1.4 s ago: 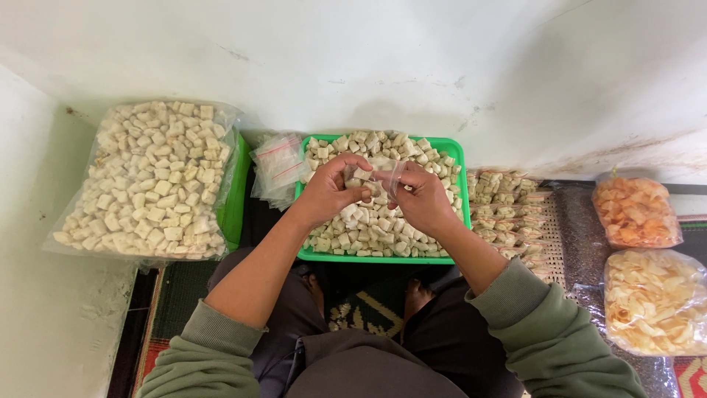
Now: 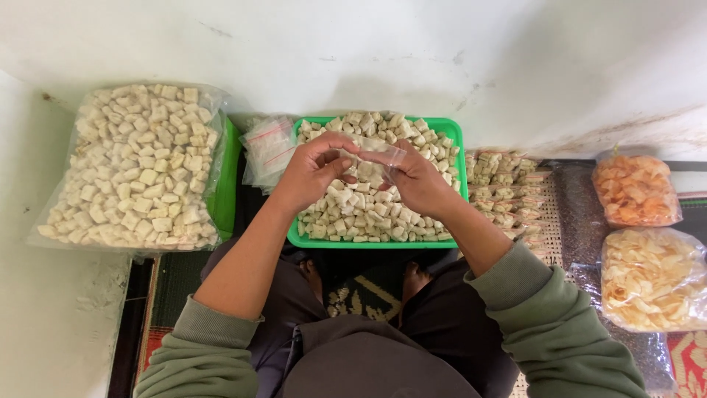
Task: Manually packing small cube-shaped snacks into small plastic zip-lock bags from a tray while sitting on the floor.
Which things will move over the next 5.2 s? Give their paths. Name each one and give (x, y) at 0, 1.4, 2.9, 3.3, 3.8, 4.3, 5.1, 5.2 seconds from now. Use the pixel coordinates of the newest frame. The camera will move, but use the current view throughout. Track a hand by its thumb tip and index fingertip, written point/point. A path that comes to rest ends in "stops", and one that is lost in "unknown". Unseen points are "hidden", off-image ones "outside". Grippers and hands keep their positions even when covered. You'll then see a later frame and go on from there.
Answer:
small clear zip-lock bag: (368, 159) (352, 138) (354, 135) (356, 137) (363, 141) (368, 159) stops
pale snack cube: (348, 155) (326, 142) (329, 141) (330, 142) (337, 143) (350, 155) stops
pale snack cube: hidden hidden hidden hidden (404, 143) (385, 158) (371, 153) (369, 154)
left hand: (352, 159)/(356, 148) (333, 146)/(333, 130) (338, 147)/(339, 132) (339, 147)/(341, 130) (345, 149)/(345, 129) (355, 163)/(358, 146) (359, 171)/(355, 145) (359, 172)/(356, 146)
right hand: (392, 166)/(361, 151) (384, 190)/(379, 182) (382, 198)/(375, 185) (384, 213)/(381, 200) (405, 157)/(415, 136) (391, 167)/(396, 150) (383, 163)/(385, 152) (383, 161)/(381, 156)

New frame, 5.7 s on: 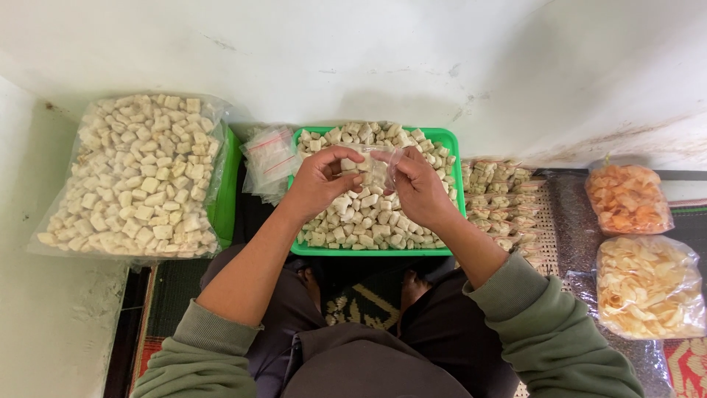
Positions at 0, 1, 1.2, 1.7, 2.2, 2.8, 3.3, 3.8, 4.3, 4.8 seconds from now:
small clear zip-lock bag: (368, 167) (370, 172) (368, 172) (368, 173) (356, 149) (354, 149) (353, 147) (360, 153) (367, 165) (365, 171)
pale snack cube: (348, 164) hidden hidden hidden (327, 154) (327, 155) (326, 154) (334, 156) (343, 164) (343, 166)
pale snack cube: (363, 164) hidden hidden hidden (345, 154) (345, 154) (344, 152) (350, 157) (359, 167) (359, 170)
pale snack cube: hidden hidden hidden hidden hidden hidden hidden (408, 166) (394, 164) (383, 167)
left hand: (361, 179)/(358, 160) (357, 171)/(360, 164) (356, 171)/(360, 165) (358, 174)/(361, 162) (345, 161)/(342, 149) (345, 161)/(342, 148) (345, 159)/(342, 146) (352, 167)/(348, 150) (362, 179)/(360, 158) (360, 172)/(360, 151)
right hand: (397, 164)/(374, 153) (392, 163)/(373, 154) (391, 166)/(372, 156) (390, 167)/(371, 159) (400, 202)/(394, 199) (400, 222)/(400, 210) (406, 216)/(404, 208) (408, 177)/(415, 164) (397, 173)/(403, 156) (389, 177)/(397, 163)

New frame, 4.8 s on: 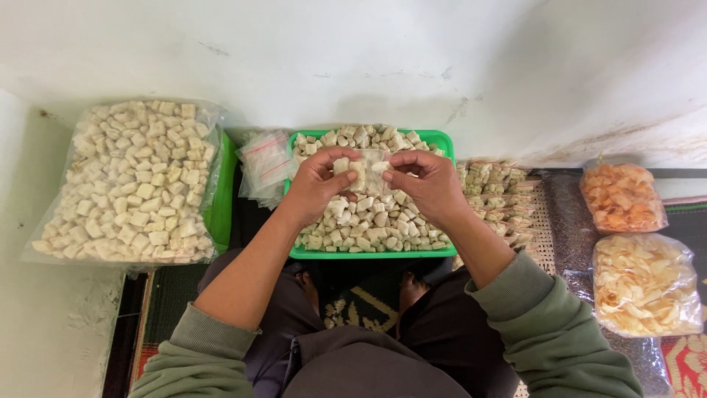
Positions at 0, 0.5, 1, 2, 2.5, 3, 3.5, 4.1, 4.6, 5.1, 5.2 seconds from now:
small clear zip-lock bag: (362, 171) (354, 158) stops
pale snack cube: (340, 166) (331, 158) stops
pale snack cube: (357, 170) (348, 160) stops
pale snack cube: (380, 167) (405, 160) (407, 190) hidden hidden hidden hidden hidden hidden hidden hidden
left hand: (357, 172)/(357, 151) (351, 167)/(338, 123) (348, 163)/(335, 122) (347, 163)/(332, 120) (348, 163)/(333, 121) stops
right hand: (386, 177)/(394, 163) (409, 166)/(412, 157) (412, 197)/(404, 194) (400, 209)/(404, 203) (401, 206)/(404, 202) (412, 194)/(412, 195) (415, 186)/(411, 186) (420, 174)/(420, 164) (412, 185)/(410, 175) (414, 182)/(412, 170) (415, 179)/(413, 162)

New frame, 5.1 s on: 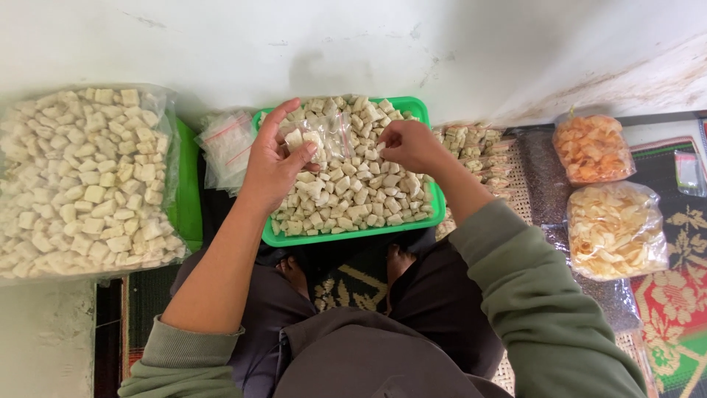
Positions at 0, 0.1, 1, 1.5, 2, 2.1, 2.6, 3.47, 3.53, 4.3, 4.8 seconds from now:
small clear zip-lock bag: (320, 138) (321, 138) (325, 150) (325, 151) (330, 161) (330, 160) (327, 163) (319, 147) stops
pale snack cube: (294, 139) (294, 139) (305, 150) (305, 150) (311, 156) (311, 155) hidden hidden hidden hidden hidden
pale snack cube: (312, 139) (312, 139) (322, 150) (322, 150) hidden hidden hidden hidden hidden hidden hidden
pale snack cube: (381, 146) (379, 140) (339, 151) (337, 151) (327, 158) (325, 158) hidden hidden hidden hidden hidden
left hand: (315, 145)/(295, 98) (316, 146)/(296, 98) (324, 159)/(313, 113) (322, 159)/(314, 115) (328, 165)/(321, 123) (329, 166)/(322, 124) (323, 159)/(314, 120) (310, 145)/(302, 119) (305, 142)/(300, 122) (314, 141)/(318, 133) (314, 145)/(315, 128)
right hand: (387, 155)/(383, 142) (387, 152)/(383, 134) (345, 158)/(345, 147) (341, 156)/(340, 144) (340, 147)/(346, 152) (341, 147)/(346, 154) (347, 155)/(334, 156) (398, 130)/(390, 124) (405, 135)/(398, 130) (384, 170)/(386, 164) (371, 148)/(375, 137)

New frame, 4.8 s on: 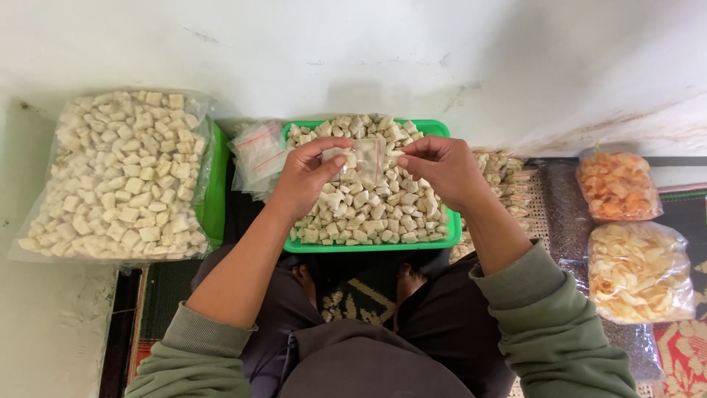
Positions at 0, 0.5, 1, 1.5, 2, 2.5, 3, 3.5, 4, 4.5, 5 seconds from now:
small clear zip-lock bag: (353, 161) (357, 167) (360, 178) (348, 190) (356, 177) (352, 164) (350, 162) (352, 176) (352, 179) (354, 187) (351, 192)
pale snack cube: (395, 155) (378, 163) (368, 179) hidden hidden hidden hidden hidden hidden hidden hidden
pale snack cube: hidden hidden hidden hidden hidden hidden (407, 168) (381, 173) (367, 183) hidden hidden
left hand: (349, 156)/(351, 140) (353, 174)/(357, 149) (349, 172)/(357, 155) (345, 161)/(361, 166) (347, 173)/(356, 153) (341, 164)/(341, 135) (336, 158)/(340, 133) (340, 163)/(351, 147) (344, 167)/(353, 153) (349, 173)/(359, 163) (351, 177)/(359, 170)
right hand: (401, 163)/(406, 153) (385, 175)/(390, 164) (378, 181)/(376, 178) (360, 188)/(361, 192) (381, 173)/(375, 174) (427, 174)/(423, 170) (411, 170)/(411, 167) (388, 175)/(388, 170) (376, 185)/(372, 189) (369, 192)/(368, 195) (362, 201)/(363, 204)

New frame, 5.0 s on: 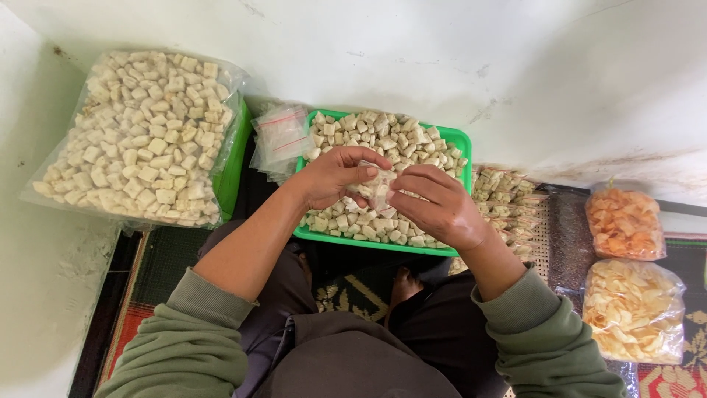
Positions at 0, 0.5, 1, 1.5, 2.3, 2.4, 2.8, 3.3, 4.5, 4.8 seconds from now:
small clear zip-lock bag: (377, 187) (375, 187) (379, 185) (380, 185) (377, 191) (377, 191) (377, 195) (383, 183) (382, 153) (377, 150)
left hand: (376, 172)/(385, 166) (379, 170)/(387, 168) (370, 181)/(382, 169) (370, 185)/(381, 172) (371, 198)/(384, 176) (373, 199)/(386, 176) (375, 207)/(392, 177) (375, 183)/(387, 160) (365, 153)/(371, 126) (362, 151)/(367, 125)
right hand: (392, 197)/(391, 200) (389, 202)/(386, 201) (392, 190)/(393, 195) (395, 183)/(391, 189) (395, 185)/(389, 187) (392, 185)/(388, 187) (384, 187)/(379, 193) (400, 186)/(399, 176) (445, 187)/(438, 182) (440, 186)/(434, 185)

